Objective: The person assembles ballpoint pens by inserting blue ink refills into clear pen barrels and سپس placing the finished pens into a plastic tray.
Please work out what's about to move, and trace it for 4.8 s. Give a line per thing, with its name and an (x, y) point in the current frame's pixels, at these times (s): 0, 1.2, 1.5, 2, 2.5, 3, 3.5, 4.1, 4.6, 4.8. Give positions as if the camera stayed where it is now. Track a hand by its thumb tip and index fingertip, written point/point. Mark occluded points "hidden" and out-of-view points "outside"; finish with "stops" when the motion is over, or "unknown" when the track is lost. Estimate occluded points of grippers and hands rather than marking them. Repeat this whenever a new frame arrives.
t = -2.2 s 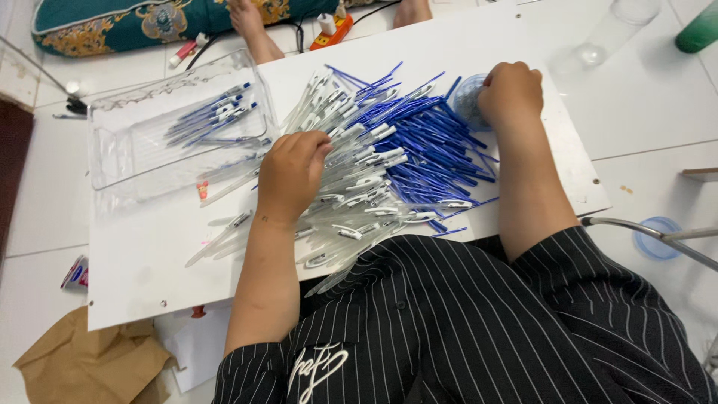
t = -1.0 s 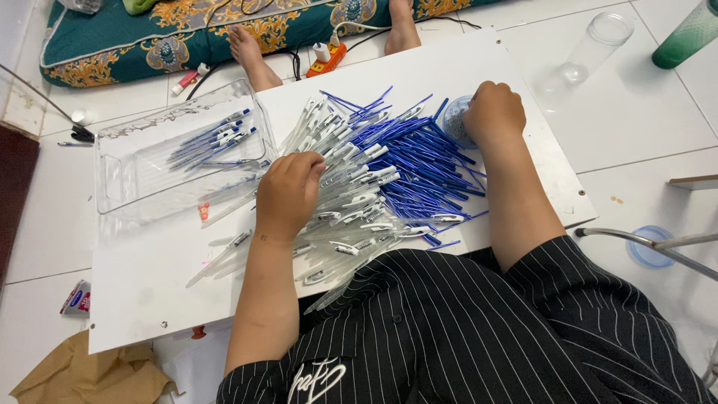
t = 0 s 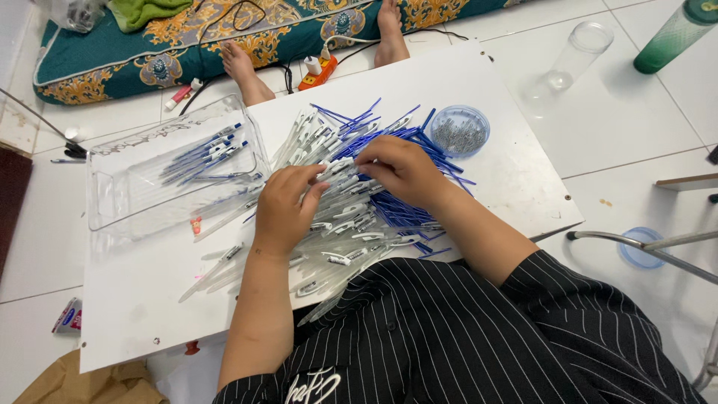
clear pen barrel with white clip: (334, 167) (314, 168) (282, 144) (310, 157) (311, 155) (312, 160) (312, 159) (314, 161) (311, 159) (299, 153)
thin blue ink refill: hidden hidden hidden hidden (353, 133) (387, 110) (380, 123) (376, 127) hidden hidden
left hand: (326, 183)/(325, 170) (318, 175)/(313, 163) (281, 164)/(274, 153) (306, 168)/(302, 157) (306, 171)/(304, 158) (308, 173)/(307, 162) (308, 173)/(306, 161) (312, 174)/(312, 164) (310, 174)/(307, 161) (300, 167)/(294, 154)
right hand: (360, 164)/(352, 163) (372, 145)/(368, 133) (381, 131)/(375, 122) (360, 136)/(354, 133) (366, 127)/(363, 129) (418, 97)/(418, 89) (410, 107)/(409, 102) (406, 110)/(405, 104) (419, 89)/(414, 84) (470, 85)/(471, 87)

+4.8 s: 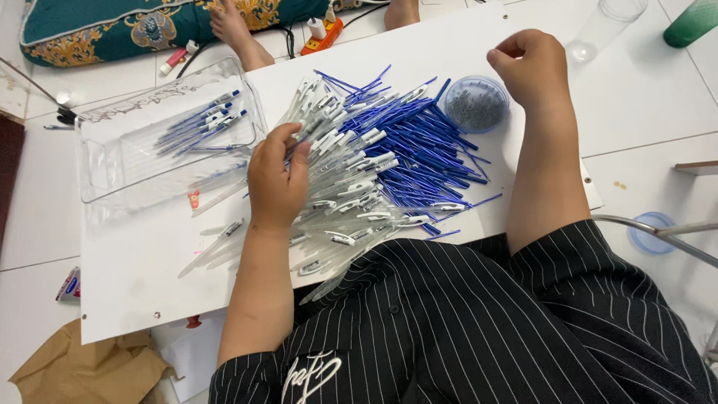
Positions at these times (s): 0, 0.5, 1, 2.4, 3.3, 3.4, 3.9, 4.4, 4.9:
clear pen barrel with white clip: (304, 128) (294, 121) (309, 129) (338, 140) (343, 144) stops
dark blue pen plunger: (443, 90) (443, 91) (443, 92) (353, 133) (357, 140) (356, 140) (350, 140) stops
left hand: (305, 144)/(299, 129) (290, 142)/(285, 124) (307, 145)/(302, 131) (328, 156)/(327, 143) (334, 161)/(337, 146) (333, 159)/(335, 144) (331, 159)/(330, 144) stops
right hand: (494, 56)/(495, 58) (445, 88)/(440, 79) (451, 95)/(438, 94) (375, 131)/(368, 127) (362, 139)/(358, 132) (362, 138)/(355, 126) (363, 134)/(356, 129) (367, 131)/(364, 131) (367, 134)/(363, 133)

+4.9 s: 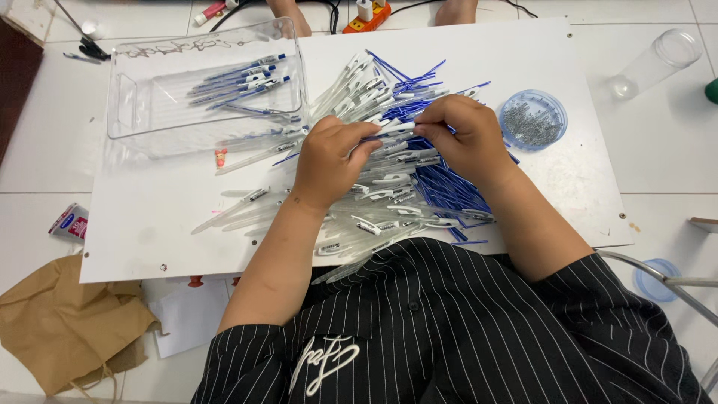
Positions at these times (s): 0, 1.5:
left hand: (377, 141)/(380, 130) (297, 100)/(299, 85)
right hand: (419, 123)/(417, 121) (556, 86)/(552, 85)

